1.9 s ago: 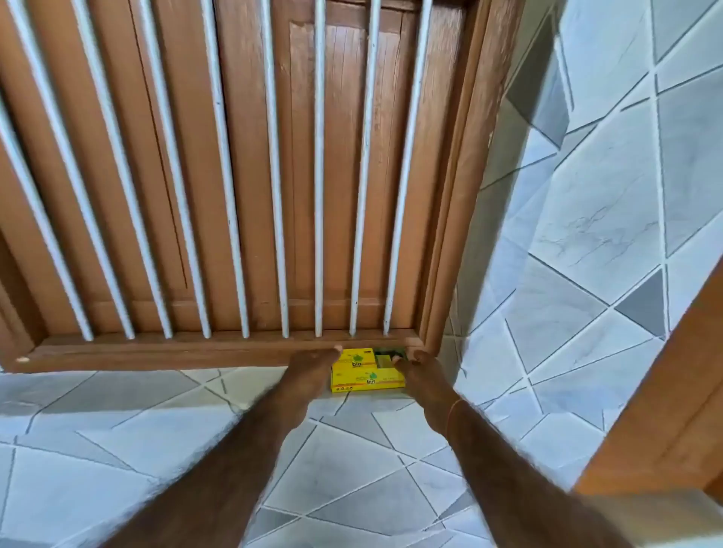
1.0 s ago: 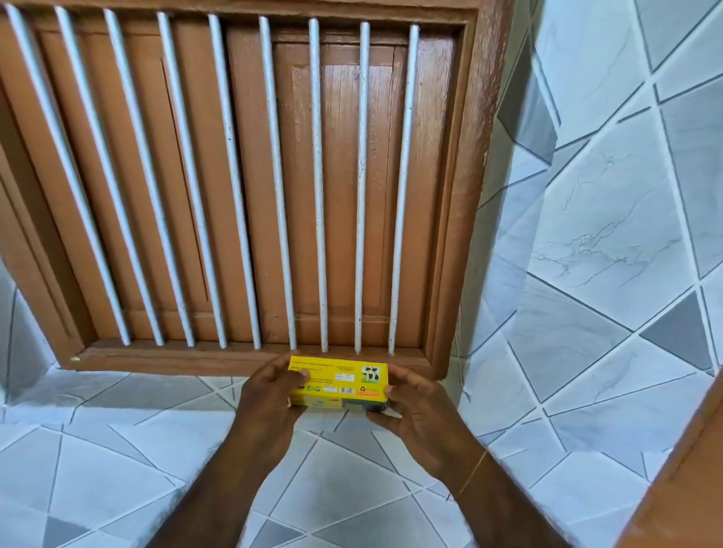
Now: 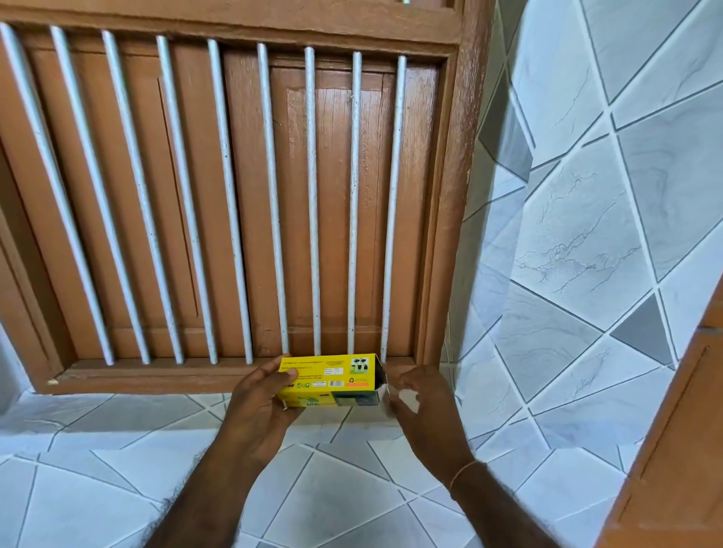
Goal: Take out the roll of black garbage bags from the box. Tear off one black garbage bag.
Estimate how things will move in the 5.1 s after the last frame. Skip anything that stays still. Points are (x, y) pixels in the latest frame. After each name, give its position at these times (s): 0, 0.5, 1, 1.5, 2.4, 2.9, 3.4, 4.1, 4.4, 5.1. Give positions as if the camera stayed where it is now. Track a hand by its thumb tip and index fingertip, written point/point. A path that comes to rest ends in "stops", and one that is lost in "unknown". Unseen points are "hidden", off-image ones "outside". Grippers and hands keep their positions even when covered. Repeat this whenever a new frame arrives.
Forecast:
yellow cardboard box: (328, 380) (334, 378) (339, 378) (339, 369) (297, 376) (307, 391) (303, 385) stops
roll of black garbage bags: hidden hidden hidden hidden (413, 398) (423, 397) (405, 401) (403, 440) (419, 438) (418, 429)
single black garbage bag: hidden hidden hidden hidden hidden hidden hidden (346, 404) (331, 405) (339, 441)
left hand: (296, 372)/(297, 354) (296, 373)/(299, 359) (302, 374)/(304, 361) (302, 368)/(305, 356) (270, 363)/(263, 356) (276, 384)/(269, 383) (381, 386)/(387, 394) (308, 346)/(320, 354) (259, 338)/(270, 345) (320, 362)/(300, 338)
right hand: (384, 394)/(391, 387) (386, 383)/(386, 380) (400, 378)/(401, 408) (390, 376)/(390, 348) (432, 395)/(423, 394) (410, 406)/(401, 391) (388, 407)/(390, 385) (405, 391)/(376, 391) (421, 392)/(393, 392) (404, 376)/(385, 374)

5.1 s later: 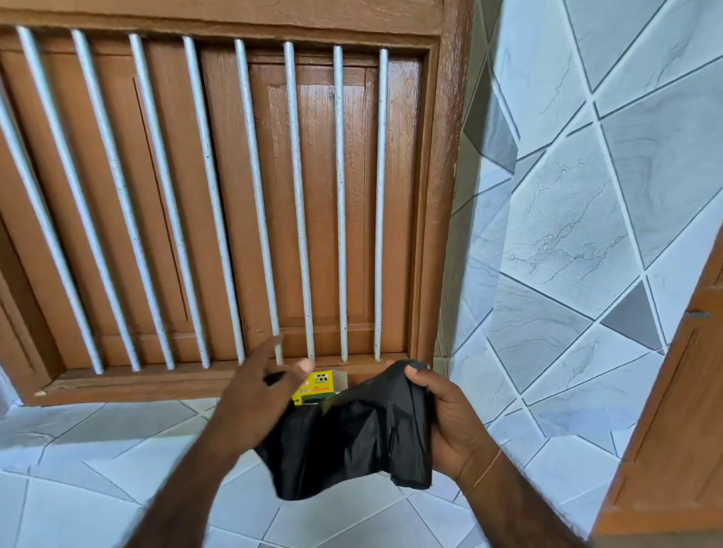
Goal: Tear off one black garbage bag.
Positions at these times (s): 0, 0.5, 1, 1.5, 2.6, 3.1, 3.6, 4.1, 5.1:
roll of black garbage bags: (412, 425) (422, 423) (400, 442) (421, 423) (437, 384) (426, 378) (440, 399) (433, 402) (428, 405)
single black garbage bag: (333, 441) (368, 427) (343, 412) (339, 398) (310, 406) (347, 416) (345, 418) (335, 427) (328, 434)
left hand: (311, 362)/(291, 339) (365, 385)/(356, 401) (319, 346)/(320, 362) (292, 339)/(295, 356) (256, 355)/(250, 345) (368, 354)/(362, 374) (354, 339)/(353, 355) (365, 353)/(363, 366) (387, 345)/(390, 355)
right hand: (396, 372)/(378, 372) (396, 366)/(366, 373) (380, 390)/(362, 387) (408, 393)/(379, 381) (421, 376)/(396, 360) (401, 355)/(369, 350) (409, 360)/(386, 351) (393, 357)/(391, 344) (391, 346)/(393, 345)

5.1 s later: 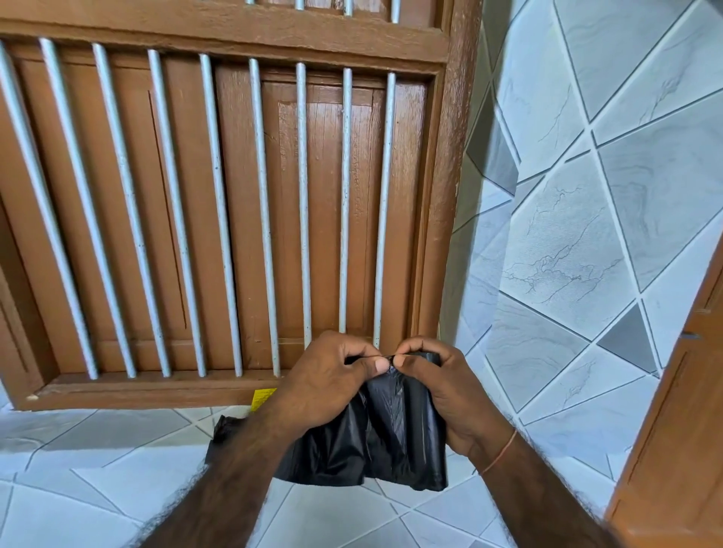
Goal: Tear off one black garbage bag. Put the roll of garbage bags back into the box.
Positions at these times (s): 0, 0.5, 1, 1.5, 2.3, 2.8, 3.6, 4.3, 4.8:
roll of black garbage bags: (427, 421) (418, 423) (432, 390) (442, 391) (461, 373) (439, 376) (443, 383) (433, 382) (443, 386)
single black garbage bag: (325, 449) (334, 451) (334, 431) (323, 437) (300, 430) (337, 454) (334, 463) (323, 485) (321, 485)
left hand: (388, 360)/(390, 371) (378, 357)/(384, 366) (347, 347)/(354, 363) (326, 360)/(327, 380) (304, 350)/(310, 370) (370, 364)/(375, 364) (350, 396)/(373, 387) (364, 400)/(387, 409) (338, 391)/(341, 395)
right hand: (391, 361)/(394, 360) (387, 358)/(389, 359) (422, 331)/(424, 328) (441, 332)/(443, 328) (462, 317)/(464, 314) (438, 312)/(439, 312) (434, 323)/(438, 318) (407, 347)/(426, 309) (422, 346)/(440, 316)

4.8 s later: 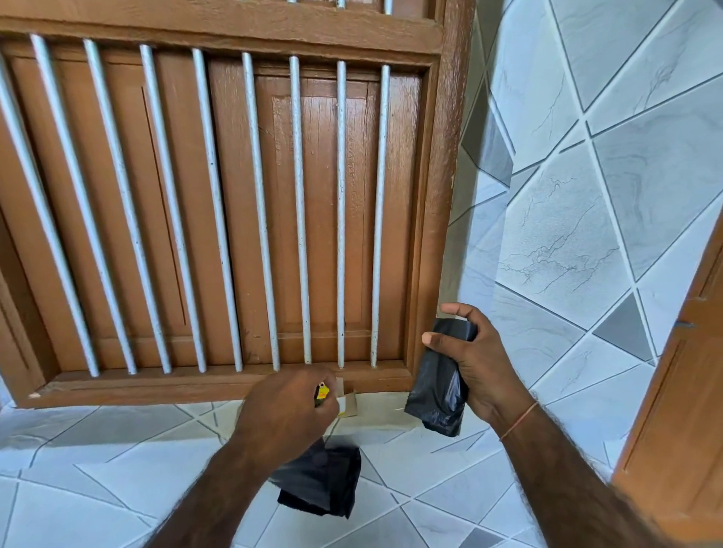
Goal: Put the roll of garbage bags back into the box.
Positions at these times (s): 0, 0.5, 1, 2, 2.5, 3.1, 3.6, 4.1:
yellow cardboard box: (323, 393) (323, 393) (323, 393) (323, 393) (314, 394) (312, 395) (317, 400) (339, 405)
roll of black garbage bags: (441, 376) (407, 378) (397, 382) (416, 375) (394, 388) (380, 377) (381, 397) (391, 403)
single black garbage bag: (321, 475) (295, 476) (289, 468) (301, 474) (314, 476) (312, 477) (315, 480) (322, 485)
left hand: (336, 383)/(339, 387) (422, 412)/(397, 361) (397, 408)/(387, 376) (265, 415)/(288, 398) (310, 419)/(305, 379) (317, 416)/(305, 372) (321, 421)/(311, 374) (349, 423)/(338, 377)
right hand: (419, 338)/(437, 307) (412, 326)/(418, 322) (418, 330)/(424, 322) (409, 391)/(421, 394) (388, 390)/(393, 398) (382, 397)/(392, 361) (394, 417)/(392, 385) (392, 429)/(390, 386)

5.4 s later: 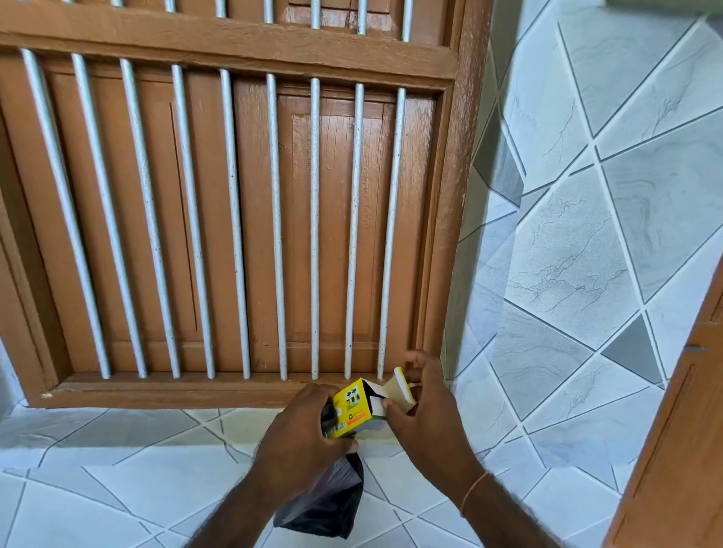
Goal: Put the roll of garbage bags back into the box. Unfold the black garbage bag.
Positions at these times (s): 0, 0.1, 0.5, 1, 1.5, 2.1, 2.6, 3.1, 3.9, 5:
yellow cardboard box: (349, 409) (350, 406) (355, 410) (359, 407) (361, 401) (377, 409) (377, 416) stops
single black garbage bag: (328, 497) (327, 498) (330, 499) (333, 499) (333, 498) (305, 474) (294, 465) (330, 507) hidden hidden
left hand: (363, 444)/(349, 397) (362, 438)/(347, 393) (365, 436)/(349, 386) (366, 431)/(351, 385) (372, 420)/(353, 376) (286, 375)/(287, 374) (304, 357)/(312, 363) (301, 362)/(285, 340) unknown
right hand: (384, 398)/(396, 362) (378, 404)/(382, 381) (380, 392)/(383, 391) (385, 398)/(379, 397) (374, 398)/(377, 388) (405, 397)/(411, 397) (296, 435)/(299, 405) (375, 510)/(380, 531) unknown

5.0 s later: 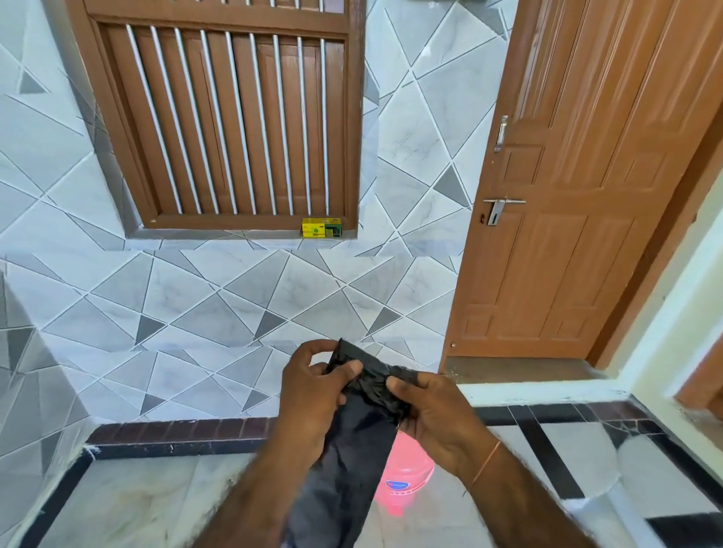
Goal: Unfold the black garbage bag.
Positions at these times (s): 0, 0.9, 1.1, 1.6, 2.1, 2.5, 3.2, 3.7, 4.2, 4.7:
single black garbage bag: (348, 446) (350, 430) (335, 438) (324, 428) (358, 398) (351, 405) (335, 413) (362, 388) (353, 389) (358, 401)
left hand: (359, 364)/(343, 346) (366, 363)/(354, 337) (360, 360)/(345, 339) (337, 361)/(346, 345) (373, 395)/(355, 366) (359, 360)/(343, 368) (346, 360)/(332, 362) (295, 349)/(294, 345) (319, 358)/(337, 344) (291, 366)/(293, 364)
right hand: (386, 380)/(377, 382) (371, 369)/(380, 375) (385, 357)/(389, 362) (374, 355)/(368, 359) (378, 348)/(381, 341) (361, 370)/(355, 359) (352, 365)/(351, 346) (417, 357)/(409, 354) (400, 350)/(405, 327) (415, 374)/(395, 359)

